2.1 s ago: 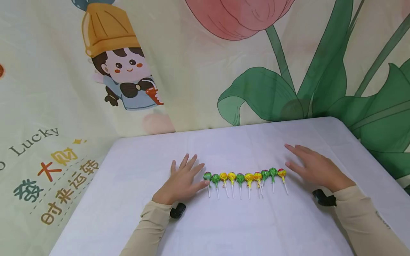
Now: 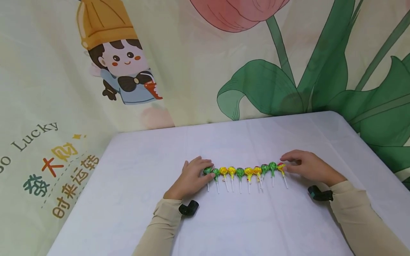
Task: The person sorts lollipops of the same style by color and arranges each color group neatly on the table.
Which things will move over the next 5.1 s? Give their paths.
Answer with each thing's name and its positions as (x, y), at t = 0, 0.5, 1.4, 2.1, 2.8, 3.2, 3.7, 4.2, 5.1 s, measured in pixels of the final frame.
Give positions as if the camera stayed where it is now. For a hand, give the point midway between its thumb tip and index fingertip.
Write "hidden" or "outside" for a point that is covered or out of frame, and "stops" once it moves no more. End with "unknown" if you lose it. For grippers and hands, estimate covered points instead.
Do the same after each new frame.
yellow lollipop: (282, 171) (282, 170) (283, 168) (282, 162) (280, 157) (272, 150) (266, 142) (256, 139) (250, 139)
right hand: (269, 164) (268, 165) (269, 162) (269, 157) (266, 153) (259, 145) (251, 138) (243, 135) (238, 135)

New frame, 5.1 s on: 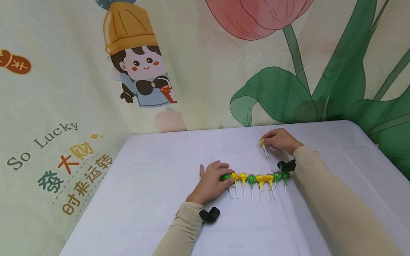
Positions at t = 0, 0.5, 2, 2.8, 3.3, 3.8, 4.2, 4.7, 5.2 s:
right hand: (250, 141) (250, 141) (251, 142) (255, 143) (261, 148) (262, 153) (261, 157) (259, 165) (257, 169)

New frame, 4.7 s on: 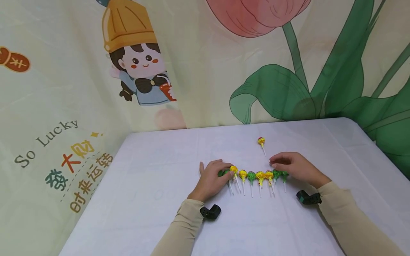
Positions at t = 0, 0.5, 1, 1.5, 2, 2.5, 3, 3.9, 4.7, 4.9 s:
yellow lollipop: (234, 173) (234, 171) (233, 170) (232, 170) (230, 167) (232, 164) (234, 157) (236, 152) (239, 142) (241, 141)
left hand: (222, 168) (222, 166) (221, 166) (220, 164) (217, 161) (220, 159) (221, 152) (224, 147) (227, 139) (230, 137)
right hand: (258, 162) (256, 166) (255, 169) stops

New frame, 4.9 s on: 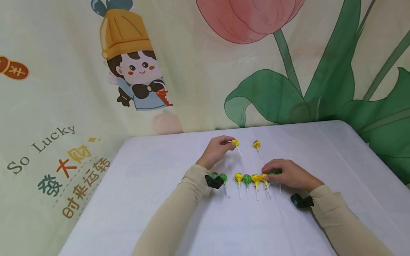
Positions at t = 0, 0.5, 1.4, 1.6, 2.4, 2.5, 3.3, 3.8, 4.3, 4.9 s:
yellow lollipop: (236, 145) (242, 143) (244, 141) (245, 142) (245, 144) (245, 143) (249, 146) stops
left hand: (225, 142) (229, 139) (233, 137) (233, 138) (234, 140) (234, 140) (238, 143) stops

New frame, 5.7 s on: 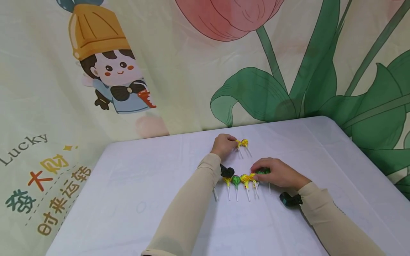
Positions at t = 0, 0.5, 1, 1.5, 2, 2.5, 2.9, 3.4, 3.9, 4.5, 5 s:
left hand: (226, 141) (226, 142) (227, 142) (227, 142) (227, 141) (222, 142) (223, 143) (226, 148) (221, 157) (219, 169) (217, 172)

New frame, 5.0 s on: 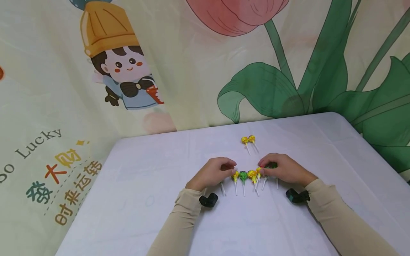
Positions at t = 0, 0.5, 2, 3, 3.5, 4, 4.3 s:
yellow lollipop: (259, 174) (259, 171) (262, 163) (263, 154) (266, 150) (270, 143) (270, 139)
right hand: (247, 169) (248, 167) (250, 158) (252, 149) (254, 144) (257, 138) (258, 135)

